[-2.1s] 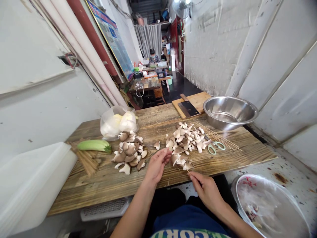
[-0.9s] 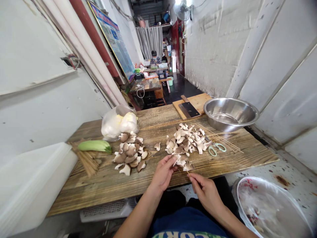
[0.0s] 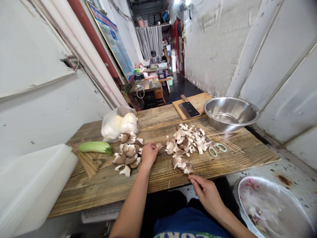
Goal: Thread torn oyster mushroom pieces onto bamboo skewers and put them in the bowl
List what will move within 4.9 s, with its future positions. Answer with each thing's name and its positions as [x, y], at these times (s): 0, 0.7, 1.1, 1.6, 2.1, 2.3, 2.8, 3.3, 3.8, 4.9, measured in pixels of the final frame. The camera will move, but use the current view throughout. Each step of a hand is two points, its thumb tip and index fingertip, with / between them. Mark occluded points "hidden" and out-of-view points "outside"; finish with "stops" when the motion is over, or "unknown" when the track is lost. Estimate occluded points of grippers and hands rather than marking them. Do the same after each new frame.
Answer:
bamboo skewer with mushroom pieces: [183, 165] [189, 166] [189, 164] [189, 163] [189, 164] [189, 165] [190, 165] [189, 166] [188, 165] [192, 166]
white-stemmed oyster mushroom piece: hidden hidden hidden hidden [170, 150] [171, 151] [171, 153] [165, 151] [164, 152] [167, 148]
left hand: [158, 147]/[156, 144] [170, 147]/[170, 144] [170, 147]/[171, 148] [167, 144]/[167, 147] [166, 148]/[166, 146] [172, 154]/[173, 148] [171, 155]/[171, 151] [162, 153]/[164, 151] [163, 153]/[164, 150] [169, 147]/[170, 147]
right hand: [192, 180]/[187, 179] [197, 182]/[192, 179] [198, 180]/[193, 178] [198, 180]/[193, 178] [198, 181]/[193, 178] [199, 181]/[194, 179] [199, 181]/[193, 179] [198, 181]/[193, 179] [197, 181]/[191, 178] [202, 182]/[196, 180]

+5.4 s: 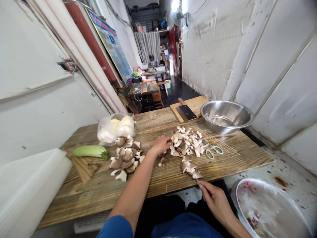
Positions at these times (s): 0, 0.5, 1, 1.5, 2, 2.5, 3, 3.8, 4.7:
bamboo skewer with mushroom pieces: [191, 169] [189, 169] [190, 170] [190, 168] [186, 170] [187, 168] [191, 168] [189, 169] [182, 173]
left hand: [170, 143]/[171, 143] [164, 147]/[164, 146] [167, 147]/[165, 146] [166, 144]/[167, 143] [160, 150]/[160, 147] [166, 153]/[167, 149] [172, 148]/[176, 146] [165, 149]/[167, 147] [164, 155]/[162, 146]
right hand: [200, 186]/[195, 183] [199, 186]/[195, 184] [200, 186]/[195, 184] [200, 184]/[195, 182] [196, 186]/[190, 183] [197, 185]/[192, 184] [200, 184]/[195, 183] [198, 185]/[194, 184] [193, 189]/[187, 187]

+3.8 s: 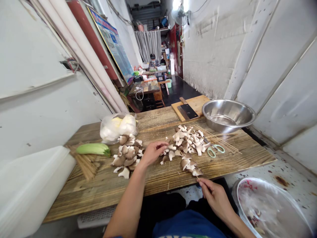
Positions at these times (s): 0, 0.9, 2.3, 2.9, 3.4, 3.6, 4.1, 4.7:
bamboo skewer with mushroom pieces: [191, 167] [184, 171] [200, 168] [202, 167] [197, 170] [196, 170] [200, 168] [198, 170]
pale oyster mushroom piece: hidden hidden [183, 156] [185, 157] [176, 159] [173, 160] [174, 163] [175, 163]
left hand: [167, 147]/[169, 145] [166, 152]/[164, 144] [174, 149]/[174, 149] [188, 161]/[188, 159] [176, 164]/[178, 156] [173, 165]/[174, 160] [171, 158]/[173, 158] [174, 166]/[173, 167]
right hand: [200, 183]/[195, 181] [195, 187]/[188, 185] [210, 184]/[205, 182] [212, 184]/[207, 181] [207, 187]/[202, 184] [206, 188]/[201, 185] [211, 186]/[206, 183] [208, 187]/[203, 185]

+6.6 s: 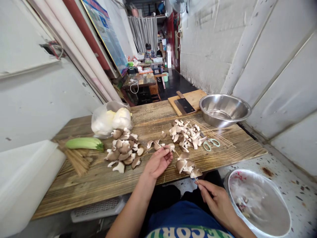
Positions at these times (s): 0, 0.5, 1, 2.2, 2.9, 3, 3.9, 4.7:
bamboo skewer with mushroom pieces: [188, 168] [187, 168] [187, 168] [188, 168] [187, 168] [187, 168] [189, 160] [189, 158]
right hand: [201, 186]/[194, 184] [199, 186]/[193, 183] [199, 186]/[193, 184] [199, 187]/[193, 184] [199, 186]/[192, 185] [198, 186]/[192, 184] [199, 177]/[194, 175] [200, 174]/[194, 175]

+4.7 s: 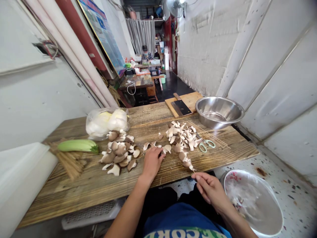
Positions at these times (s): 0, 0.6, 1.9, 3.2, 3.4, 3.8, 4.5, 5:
bamboo skewer with mushroom pieces: [185, 159] [187, 158] [186, 160] [188, 152] [186, 154] [189, 152] [183, 157] [173, 167]
left hand: [166, 155]/[166, 151] [166, 155]/[167, 153] [178, 163]/[180, 153] [162, 153]/[163, 152] [161, 154]/[162, 153] [149, 152]/[151, 149] [155, 156]/[156, 156] [157, 145]/[158, 150]
right hand: [196, 175]/[190, 176] [196, 175]/[192, 173] [194, 175]/[189, 175] [195, 169]/[191, 167] [196, 170]/[191, 167] [198, 170]/[194, 167] [194, 173]/[191, 173] [188, 184]/[183, 182]

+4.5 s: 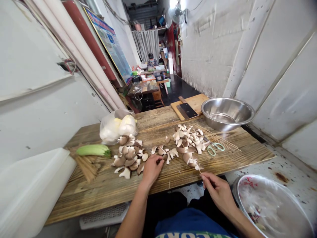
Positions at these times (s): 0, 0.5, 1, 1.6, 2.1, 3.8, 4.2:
bamboo skewer with mushroom pieces: [191, 161] [181, 171] [181, 170] [181, 170] [182, 169] [218, 115] [221, 117]
brown-capped oyster mushroom piece: [161, 151] [164, 154] [166, 155] [169, 157] [171, 159] hidden hidden
left hand: [163, 160]/[164, 160] [165, 149]/[166, 153] [168, 151]/[167, 154] [170, 153]/[168, 155] [173, 155]/[170, 156] [162, 157]/[161, 155] [164, 157]/[165, 154]
right hand: [204, 178]/[200, 177] [198, 188]/[193, 187] [197, 187]/[192, 186] [197, 187]/[192, 185] [197, 186]/[191, 183] [225, 113]/[228, 112] [222, 142]/[221, 144]

